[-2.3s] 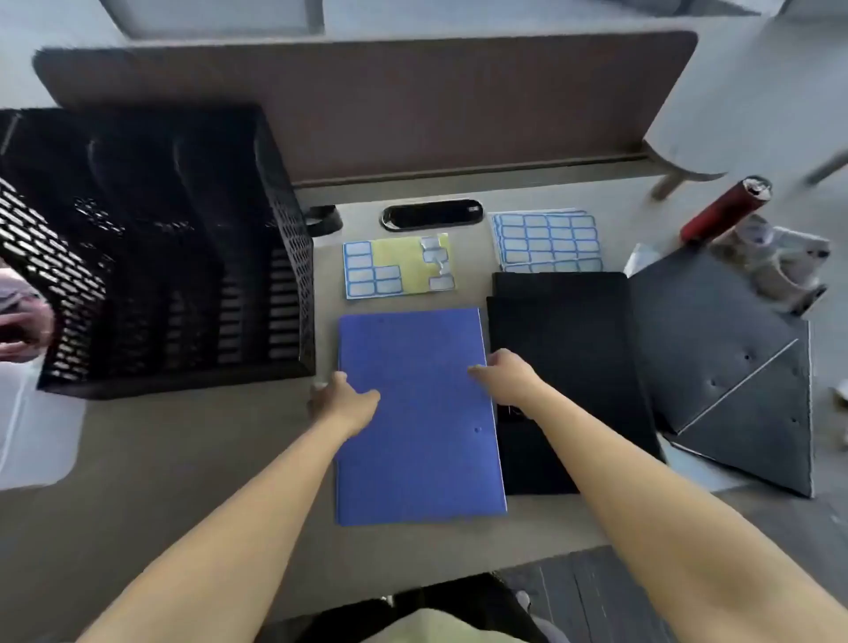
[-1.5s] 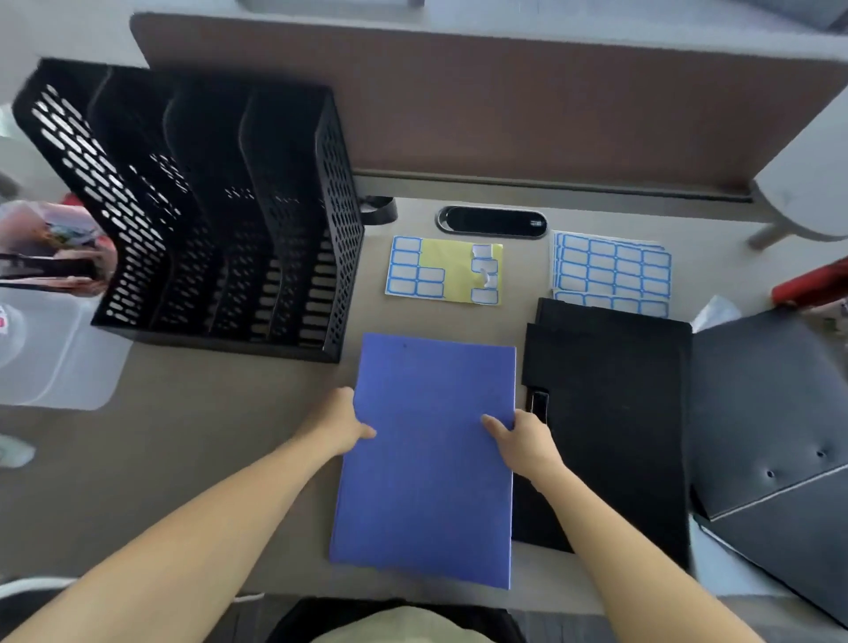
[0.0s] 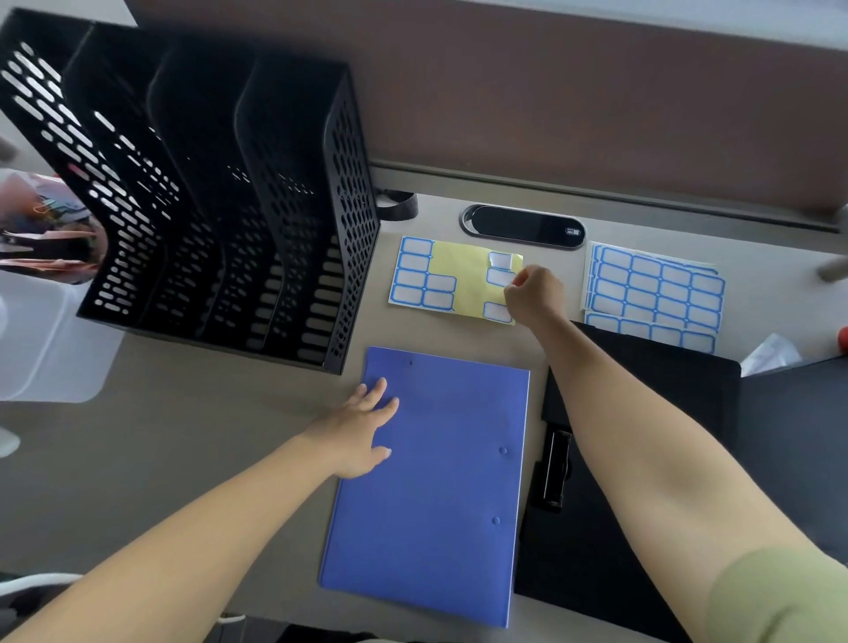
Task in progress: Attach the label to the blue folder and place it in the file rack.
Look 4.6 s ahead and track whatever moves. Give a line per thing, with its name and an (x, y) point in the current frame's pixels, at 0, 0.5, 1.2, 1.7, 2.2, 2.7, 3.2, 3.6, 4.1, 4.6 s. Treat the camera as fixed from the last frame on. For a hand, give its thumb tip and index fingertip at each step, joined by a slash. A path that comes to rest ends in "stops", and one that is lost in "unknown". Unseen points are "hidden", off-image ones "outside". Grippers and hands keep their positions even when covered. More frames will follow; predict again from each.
white label with blue border: (510, 288) (517, 296) (511, 322) (409, 437) (381, 476) (413, 392) (407, 467) (402, 421) (390, 415) (376, 407)
left hand: (386, 444)/(397, 391) (388, 447)/(396, 392) (409, 401)/(398, 390) (400, 430)/(403, 431) (385, 476)/(390, 463) (405, 387)/(411, 382) (399, 459)/(404, 463) (394, 412)/(392, 424) (373, 428)/(386, 374) (374, 417)/(375, 411)
right hand: (522, 291)/(512, 290) (531, 297)/(526, 294) (507, 319)/(505, 326) (428, 454)/(416, 445) (408, 483)/(395, 483) (427, 392)/(417, 395) (420, 471)/(410, 475) (422, 419)/(413, 434) (397, 411)/(394, 423) (379, 408)/(378, 416)

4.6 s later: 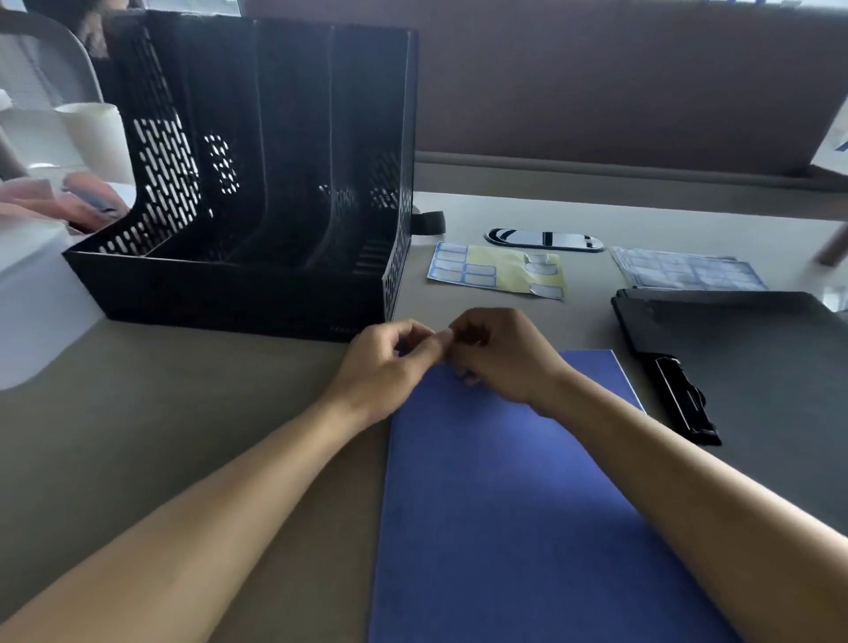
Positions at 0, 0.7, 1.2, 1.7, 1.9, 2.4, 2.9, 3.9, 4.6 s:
white label with blue border: (448, 339) (441, 347) (446, 337) (437, 337) (436, 345) (434, 355) stops
left hand: (451, 335)/(444, 353) (431, 340)/(432, 331) (440, 342)/(437, 320) (424, 369)/(414, 310) (422, 367)/(414, 316) (413, 372)/(415, 321) (409, 364)/(417, 320) (420, 344)/(412, 322) (433, 348)/(428, 353)
right hand: (448, 353)/(450, 357) (458, 347)/(457, 346) (455, 347)/(457, 333) (435, 354)/(437, 333) (439, 360)/(437, 339) (442, 365)/(435, 350) (444, 365)/(435, 354) (448, 352)/(443, 345) (455, 350)/(447, 341)

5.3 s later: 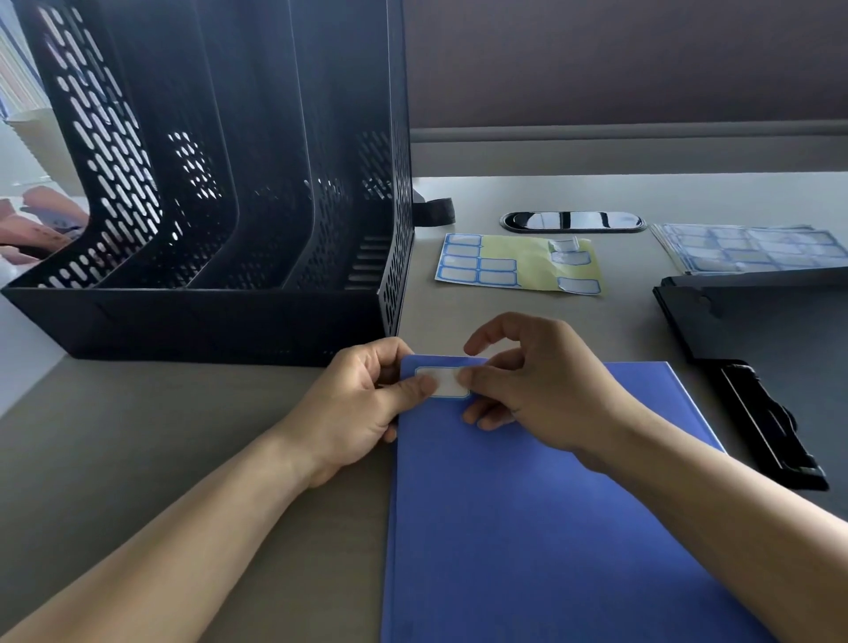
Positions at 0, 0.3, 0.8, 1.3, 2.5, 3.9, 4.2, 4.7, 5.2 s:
left hand: (438, 378)/(425, 386) (455, 350)/(431, 386) (451, 349)/(419, 389) (448, 373)/(466, 369) (451, 350)/(422, 392) (473, 397)/(433, 414) (455, 359)/(439, 401) (453, 344)/(421, 400) (456, 356)/(452, 396)
right hand: (468, 374)/(467, 360) (467, 376)/(465, 363) (466, 375)/(465, 364) (466, 372)/(463, 362) (471, 373)/(477, 355) (443, 367)/(472, 390) (450, 351)/(483, 377) (450, 378)/(483, 385) (452, 369)/(481, 381)

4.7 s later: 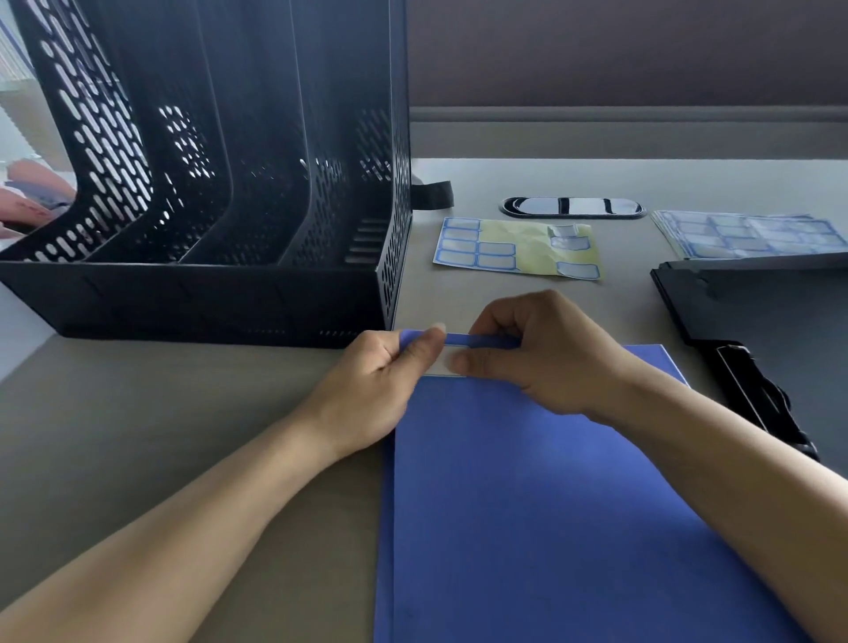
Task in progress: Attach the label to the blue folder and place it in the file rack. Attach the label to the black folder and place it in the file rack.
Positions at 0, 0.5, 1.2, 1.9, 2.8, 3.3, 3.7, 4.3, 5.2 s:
blue folder: (556, 484) (562, 483) (569, 504) (576, 496) outside outside outside outside (41, 88)
white label with blue border: (444, 362) (443, 348) (431, 360) (422, 375) hidden hidden hidden outside outside
left hand: (452, 323)/(418, 381) (454, 335)/(449, 377) (427, 333)/(412, 366) (424, 367)/(433, 359) unknown
right hand: (447, 358)/(481, 366) (450, 349)/(478, 362) (573, 322)/(598, 291) (636, 376)/(634, 377) outside outside outside outside (276, 222)/(276, 238)

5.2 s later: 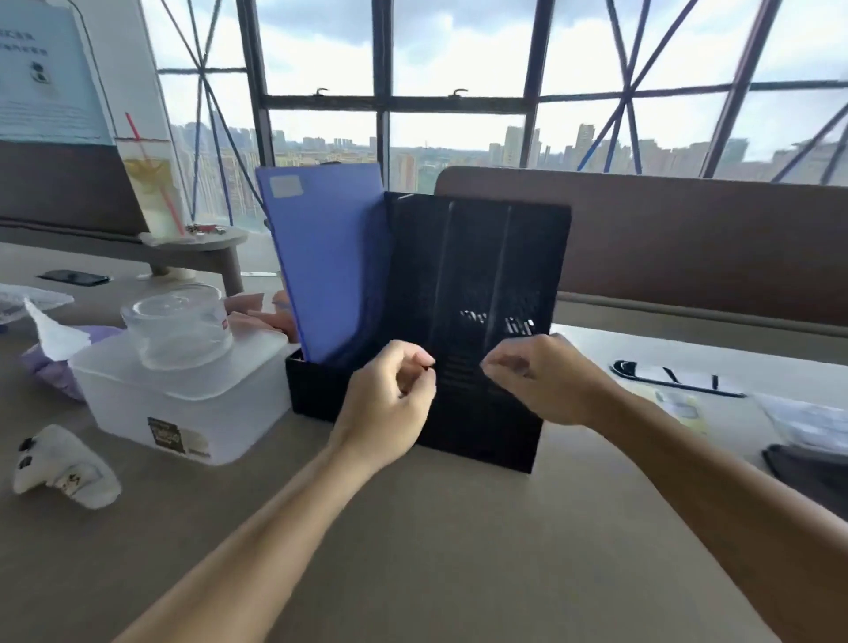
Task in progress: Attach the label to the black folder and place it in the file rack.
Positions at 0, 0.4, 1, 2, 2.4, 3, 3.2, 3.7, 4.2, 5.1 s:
black folder with clip: (815, 484) (815, 484) outside (722, 531) (846, 485) (723, 600) (687, 597) (660, 611) (642, 597) (642, 597)
white label with blue border: (675, 399) (675, 399) (675, 399) (675, 399) (675, 399) (675, 399) (675, 399) (675, 399) (675, 399) (655, 395)
left hand: (430, 374)/(434, 370) (703, 508)/(700, 514) outside (642, 453)/(631, 407) (818, 408)/(785, 400) (692, 464)/(704, 481) (644, 510)/(646, 513) (631, 475)/(587, 449) (658, 454)/(621, 417) (666, 456)/(628, 413)
right hand: (488, 368)/(480, 376) (818, 517)/(818, 522) outside outside/(834, 493) outside (697, 442)/(677, 439) (712, 471)/(716, 455) (688, 488)/(684, 464) (697, 424)/(700, 413) (671, 384)/(672, 392)

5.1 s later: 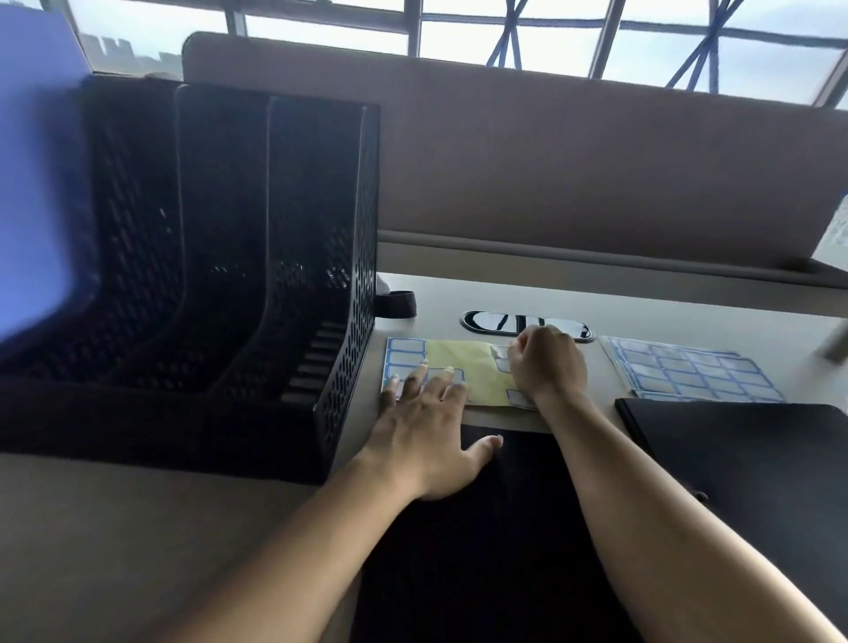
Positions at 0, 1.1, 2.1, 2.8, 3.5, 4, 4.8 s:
white label with blue border: (504, 351) (509, 346) (581, 354) (564, 498) (570, 536) (550, 522) (535, 522)
left hand: (498, 432)/(466, 380) (521, 406)/(499, 364) (524, 377)/(505, 349) (542, 508)/(542, 493) (545, 506)/(531, 494) (513, 507)/(528, 510) (508, 514)/(510, 489)
right hand: (519, 338)/(522, 347) (506, 339)/(509, 343) (595, 350)/(578, 355) (583, 464)/(562, 483) (600, 525)/(569, 523) (550, 508)/(563, 509) (542, 514)/(542, 501)

